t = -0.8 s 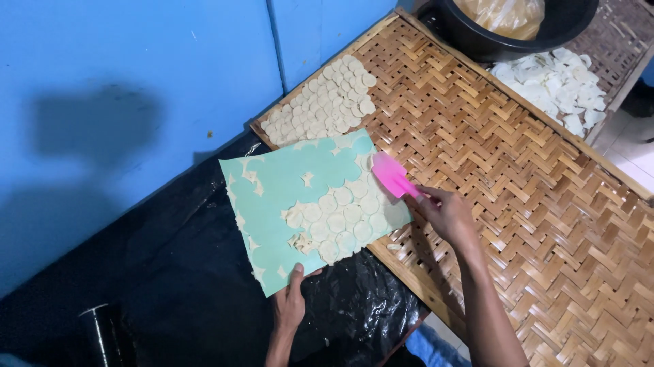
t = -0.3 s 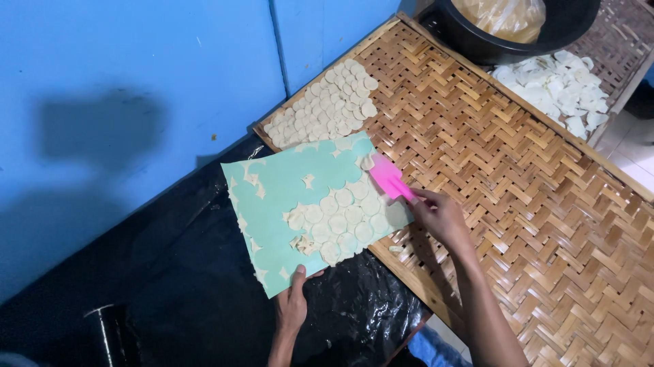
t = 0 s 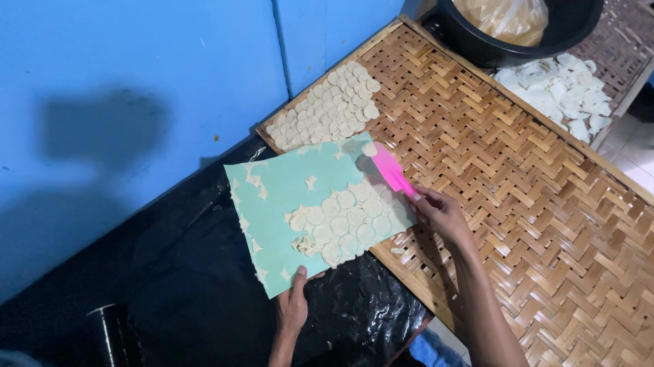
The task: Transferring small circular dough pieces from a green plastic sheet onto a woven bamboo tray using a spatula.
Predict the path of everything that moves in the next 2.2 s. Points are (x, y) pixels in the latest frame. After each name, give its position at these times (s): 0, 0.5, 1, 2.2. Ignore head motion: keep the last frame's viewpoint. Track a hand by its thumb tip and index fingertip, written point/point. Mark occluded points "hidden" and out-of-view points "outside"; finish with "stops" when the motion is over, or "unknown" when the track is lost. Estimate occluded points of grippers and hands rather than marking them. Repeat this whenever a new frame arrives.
pink plastic spatula: (393, 172) (391, 106) (402, 110) (418, 190)
small round dough piece: (369, 149) (372, 86) (372, 102) (372, 102)
right hand: (416, 198)/(413, 190) (408, 124)/(409, 117) (420, 133)/(418, 118) (438, 216)/(438, 202)

